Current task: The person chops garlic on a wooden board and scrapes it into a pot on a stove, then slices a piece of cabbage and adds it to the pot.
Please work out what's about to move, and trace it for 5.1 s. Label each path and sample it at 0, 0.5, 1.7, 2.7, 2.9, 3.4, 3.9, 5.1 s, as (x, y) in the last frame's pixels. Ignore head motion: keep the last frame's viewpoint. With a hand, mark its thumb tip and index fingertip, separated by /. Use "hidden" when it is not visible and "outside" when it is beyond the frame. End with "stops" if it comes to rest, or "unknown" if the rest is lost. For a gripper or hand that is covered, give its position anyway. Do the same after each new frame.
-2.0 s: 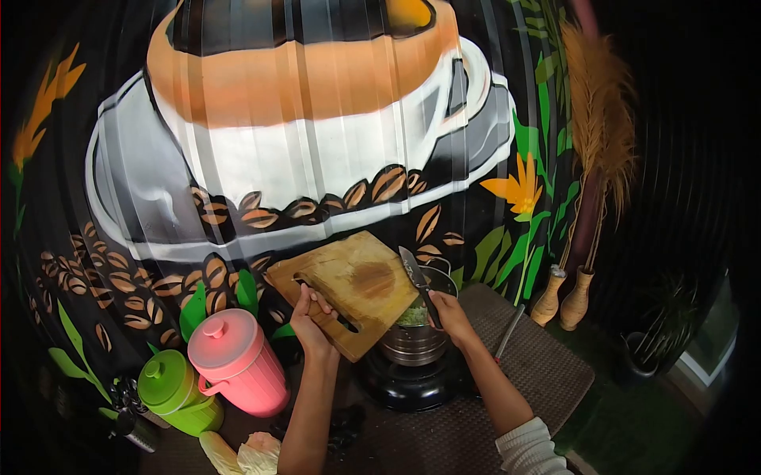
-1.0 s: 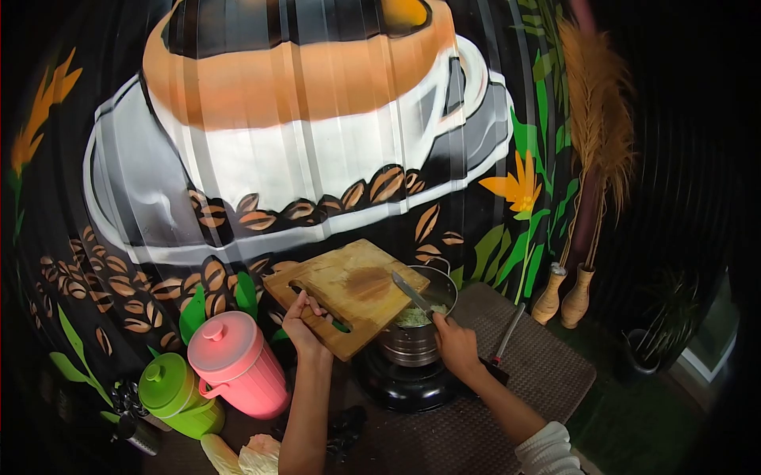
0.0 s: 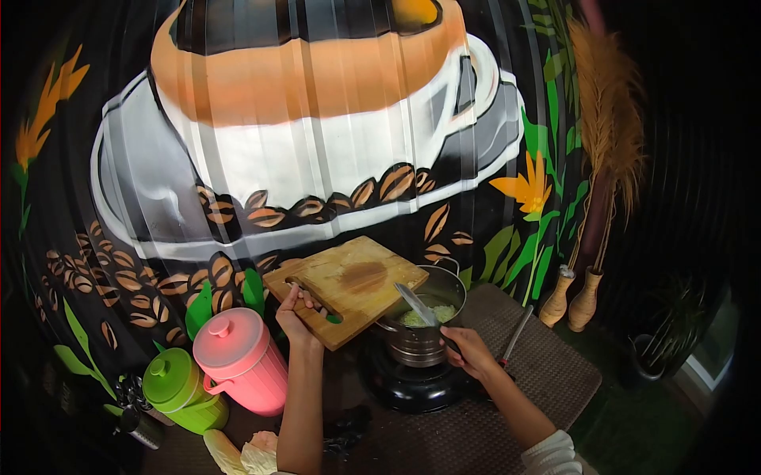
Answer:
wooden cutting board: (346, 289) (357, 300) (343, 370) outside outside outside outside outside
black-handled kitchen knife: (426, 313) (407, 313) (456, 342) outside outside outside outside outside
left hand: (294, 285)/(298, 295) (314, 295)/(320, 306) (264, 376)/(270, 383) outside outside outside (263, 474)/(259, 461) outside
right hand: (446, 327)/(444, 343) (428, 338)/(433, 325) (457, 373)/(453, 378) outside outside outside outside outside

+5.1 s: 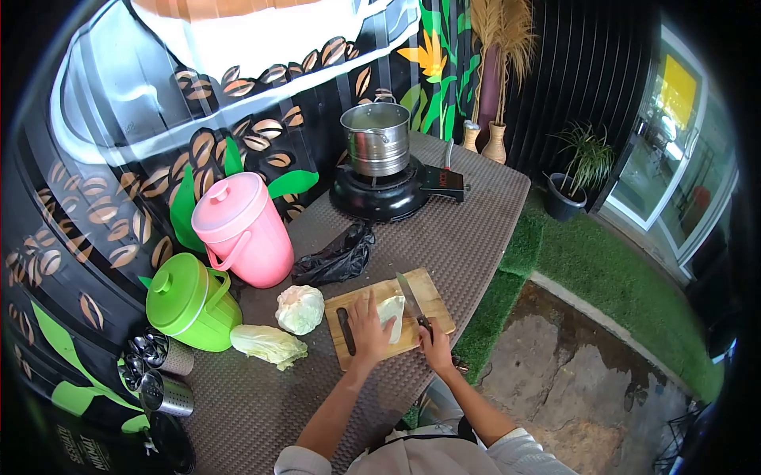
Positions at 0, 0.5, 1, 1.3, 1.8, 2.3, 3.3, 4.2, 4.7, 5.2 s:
black-handled kitchen knife: (414, 304) (411, 317) (400, 324) (397, 317) (399, 323) (432, 316) (376, 313) (421, 321) stops
small cabbage leaf piece: (390, 313) (393, 308) (399, 306) (400, 305) (400, 307) (400, 309) (370, 329) (381, 319) (390, 326) (393, 325)
pale cabbage leaf piece: hidden hidden hidden hidden (375, 310) (372, 314) (294, 299) hidden hidden hidden
left hand: (387, 315)/(372, 294) (392, 331)/(396, 324) (392, 329)/(395, 322) (391, 330)/(396, 323) (391, 328)/(393, 322) (401, 331)/(397, 320) (284, 306)/(288, 309) (386, 337)/(384, 328) (378, 318)/(377, 317) (386, 325)/(384, 318)
right hand: (421, 327)/(423, 323) (425, 340)/(430, 335) (415, 349)/(420, 344) (412, 340)/(416, 334) (417, 354)/(424, 347) (435, 342)/(439, 339) (387, 336)/(391, 344) (426, 343)/(427, 350) stops

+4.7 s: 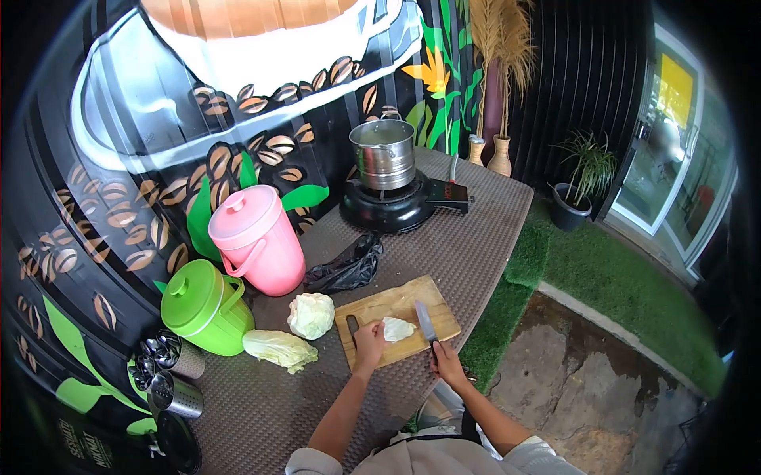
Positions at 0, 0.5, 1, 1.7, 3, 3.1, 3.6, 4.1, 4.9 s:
black-handled kitchen knife: (426, 325) (424, 327) (418, 324) (420, 324) (410, 318) (410, 316) (408, 315) (410, 327) (410, 319)
left hand: (386, 322)/(385, 321) (394, 329)/(392, 322) (399, 327)/(401, 319) (404, 331)/(406, 325) (405, 332)/(402, 316) stops
right hand: (435, 343)/(434, 355) (432, 344)/(430, 354) (430, 341)/(428, 351) (429, 345)/(435, 344) (424, 347)/(428, 335) (423, 337)/(427, 332) (418, 342)/(422, 331) (419, 354)/(425, 342) (419, 337)/(425, 334)

